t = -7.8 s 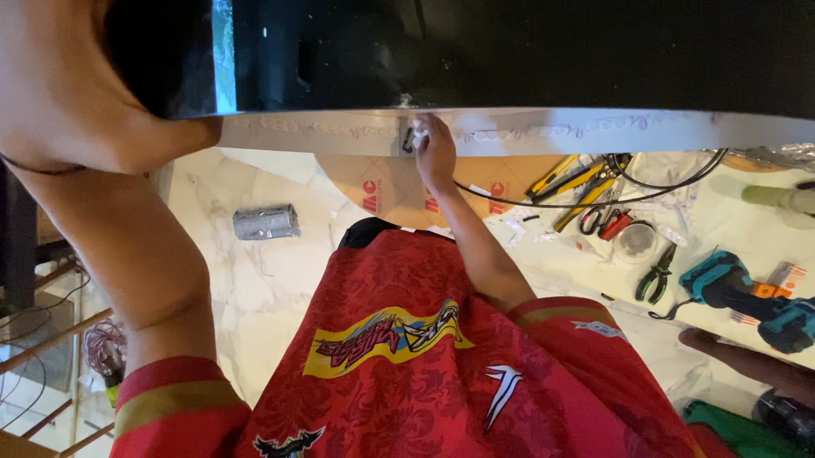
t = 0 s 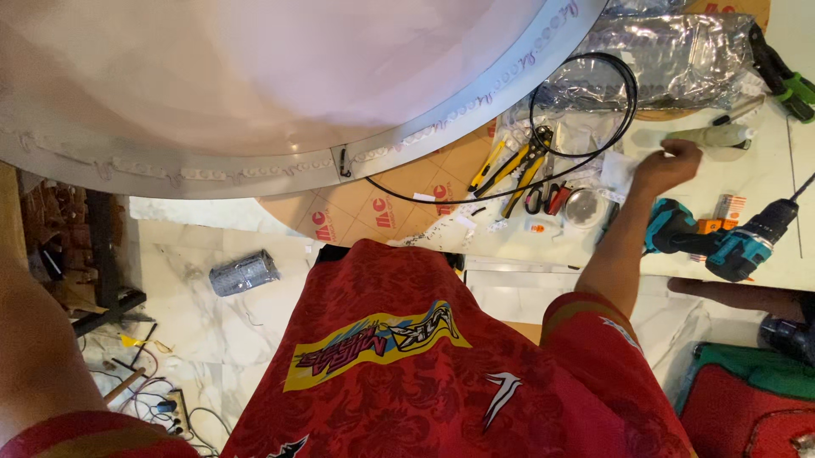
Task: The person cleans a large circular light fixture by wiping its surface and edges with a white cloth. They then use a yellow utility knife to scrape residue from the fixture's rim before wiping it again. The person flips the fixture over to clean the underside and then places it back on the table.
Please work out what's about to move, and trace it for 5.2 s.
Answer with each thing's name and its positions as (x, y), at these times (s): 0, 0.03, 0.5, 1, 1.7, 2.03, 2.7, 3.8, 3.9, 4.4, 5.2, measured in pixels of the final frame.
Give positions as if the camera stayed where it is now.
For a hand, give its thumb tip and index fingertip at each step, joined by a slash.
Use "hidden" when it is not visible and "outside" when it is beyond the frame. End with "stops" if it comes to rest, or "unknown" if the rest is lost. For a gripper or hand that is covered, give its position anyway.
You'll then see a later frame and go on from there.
large round light fixture: hidden hidden (267, 40) (249, 48) (305, 79) (316, 101) (329, 114) stops
right hand: (662, 156)/(671, 140) (658, 157)/(665, 139) (538, 80)/(568, 49) (502, 28)/(492, 28) (520, 56)/(525, 54) (492, 65)/(496, 62) (488, 70)/(480, 67) (514, 124)/(519, 123) (517, 121)/(522, 120) (527, 114)/(522, 109) (552, 102)/(541, 100)

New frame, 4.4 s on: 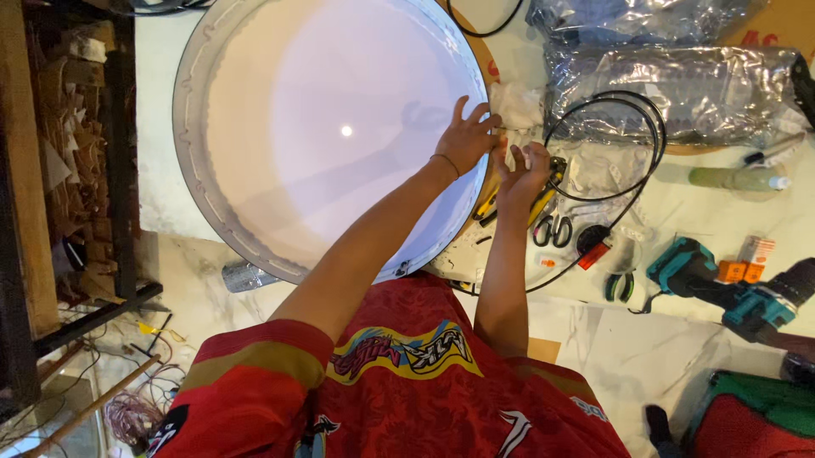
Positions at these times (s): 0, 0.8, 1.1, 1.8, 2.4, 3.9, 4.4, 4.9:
brown paper-covered disc with red logos: (488, 83) (488, 83) (488, 83) (488, 83) (488, 83) hidden (319, 276) (324, 269)
left hand: (487, 149)/(492, 144) (493, 144)/(498, 140) (514, 139)/(516, 134) (263, 220)/(256, 220) (270, 242)/(262, 242) (266, 240)/(267, 241) (228, 256)/(239, 256) (277, 249)/(285, 244)
right hand: (533, 150)/(530, 144) (559, 144)/(548, 139) (548, 145)/(539, 153) (505, 176)/(500, 177) (489, 193)/(488, 185) (376, 258)/(374, 258) (341, 257)/(337, 258) (340, 263)/(337, 261)

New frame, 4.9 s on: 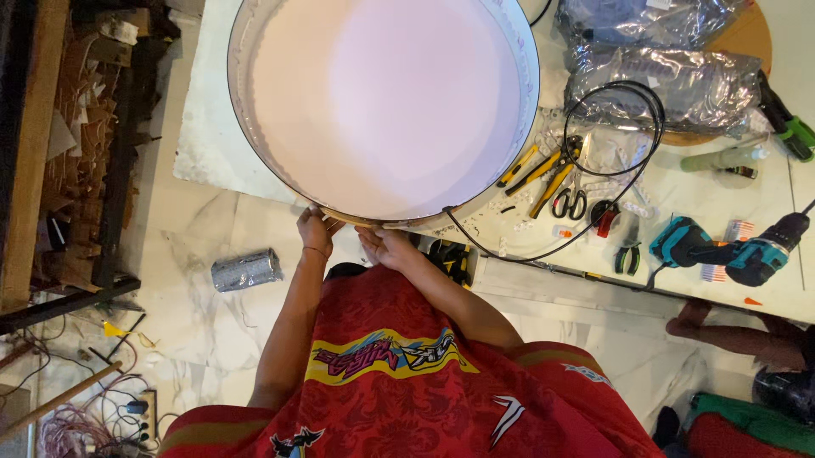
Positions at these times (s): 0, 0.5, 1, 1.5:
brown paper-covered disc with red logos: (363, 223) (361, 224) (350, 218) (288, 185)
left hand: (313, 205)/(320, 203) (312, 205)/(321, 204) (303, 210)/(312, 210) (212, 244)/(228, 250)
right hand: (371, 227)/(368, 227) (492, 170)/(507, 169) (505, 152)/(520, 145) (508, 151)/(523, 145)

